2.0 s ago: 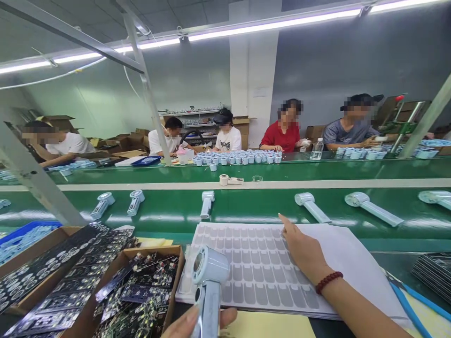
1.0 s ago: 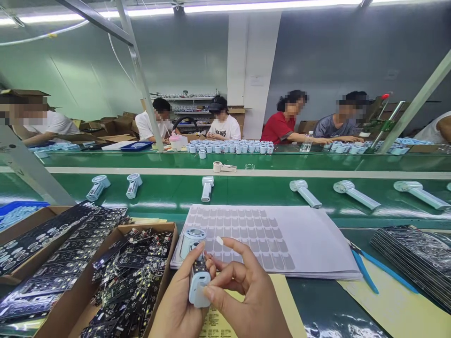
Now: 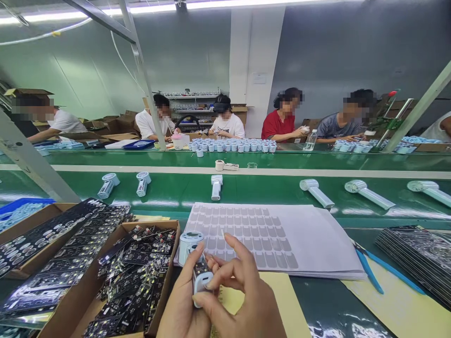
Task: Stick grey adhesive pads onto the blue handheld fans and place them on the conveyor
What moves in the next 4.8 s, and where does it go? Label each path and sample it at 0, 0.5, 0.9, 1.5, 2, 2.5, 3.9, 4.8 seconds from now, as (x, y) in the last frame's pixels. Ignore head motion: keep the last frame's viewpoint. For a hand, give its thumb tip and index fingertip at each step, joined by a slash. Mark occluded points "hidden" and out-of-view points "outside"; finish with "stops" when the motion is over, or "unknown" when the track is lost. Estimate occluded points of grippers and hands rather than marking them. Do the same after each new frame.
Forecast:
light blue handheld fan: (198, 267) (200, 271) (195, 277) (200, 279) (209, 265) (217, 254) (196, 189) (196, 189)
light blue handheld fan: (143, 183) (143, 183) (143, 183) (143, 183) (143, 183) (143, 183) (169, 170) (193, 271)
left hand: (203, 253)/(205, 252) (205, 255)/(207, 252) (213, 278)/(212, 270) (222, 276)/(217, 266) (204, 252)/(204, 243) (238, 285)/(223, 241) (174, 174)/(176, 176) (204, 249)/(201, 250)
right hand: (205, 296)/(220, 238) (202, 309)/(224, 234) (238, 310)/(238, 319) (234, 314)/(239, 321) (217, 290)/(220, 297) (225, 267)/(233, 279) unknown

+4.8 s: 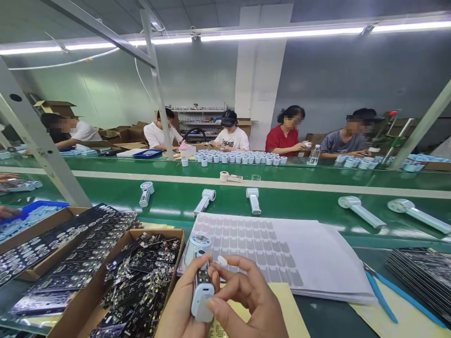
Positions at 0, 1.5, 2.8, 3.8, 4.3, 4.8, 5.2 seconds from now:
light blue handheld fan: (202, 277) (206, 285) (197, 280) (205, 212) (203, 195) stops
light blue handheld fan: (146, 193) (146, 193) (146, 193) (146, 193) (175, 188) (180, 185) (197, 237)
left hand: (209, 259)/(207, 259) (206, 267)/(215, 261) (217, 275)/(211, 266) (209, 221)/(209, 213) (192, 181)/(190, 183) (186, 186)/(187, 188) (200, 231)/(208, 235)
right hand: (209, 307)/(223, 266) (209, 290)/(221, 247) (224, 285)/(228, 292) (278, 239)/(273, 228) (287, 248)/(281, 238) unknown

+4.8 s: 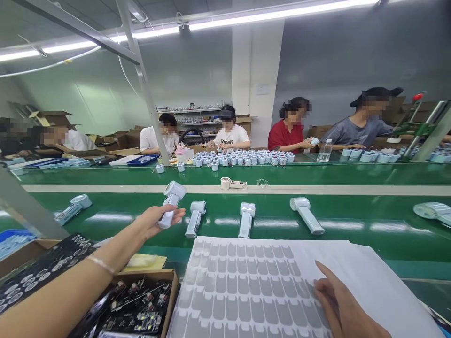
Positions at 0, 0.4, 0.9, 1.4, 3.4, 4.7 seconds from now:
light blue handheld fan: (171, 204) hidden hidden hidden hidden outside
grey adhesive pad: hidden (305, 331) outside outside outside hidden
left hand: (178, 206)/(180, 208) (190, 306)/(203, 305) outside outside outside outside/(199, 322)

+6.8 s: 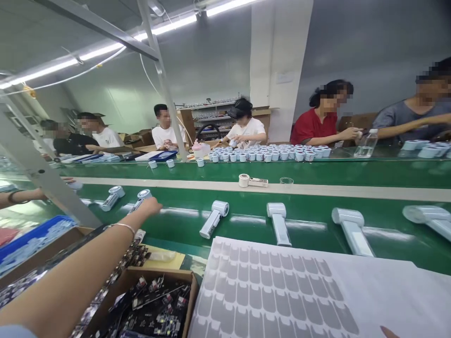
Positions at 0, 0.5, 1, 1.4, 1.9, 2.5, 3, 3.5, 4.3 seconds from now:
light blue handheld fan: hidden (144, 202) (121, 219) outside outside hidden hidden hidden outside

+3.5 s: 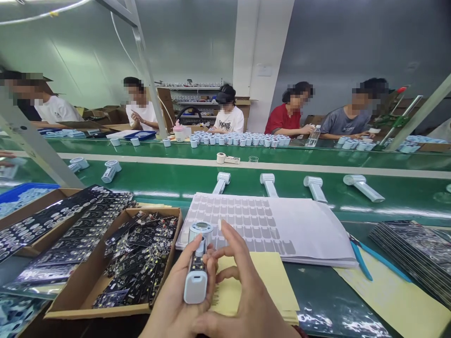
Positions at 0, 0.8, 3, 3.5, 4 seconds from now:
light blue handheld fan: (198, 262) (187, 267) (186, 177) stops
light blue handheld fan: (111, 171) (111, 171) (131, 164) (146, 142) (188, 223)
left hand: (202, 242)/(208, 243) (206, 258)/(204, 251) (141, 165)/(137, 166) (150, 151)/(151, 151) (186, 217)/(199, 219)
right hand: (198, 312)/(220, 229) (221, 265)/(224, 275) unknown

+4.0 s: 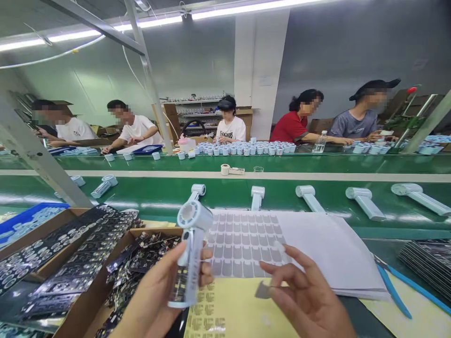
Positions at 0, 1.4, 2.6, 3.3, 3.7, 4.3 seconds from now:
light blue handheld fan: (190, 253) (189, 300) (190, 297) (190, 295) (196, 301) (186, 310)
grey adhesive pad: hidden (195, 324) (196, 324) (197, 318) (202, 332) hidden
left hand: (189, 241)/(203, 243) (204, 261)/(200, 267) (204, 261)/(204, 267) (205, 261)/(204, 269) (210, 262)/(212, 266) (208, 298)/(207, 282)

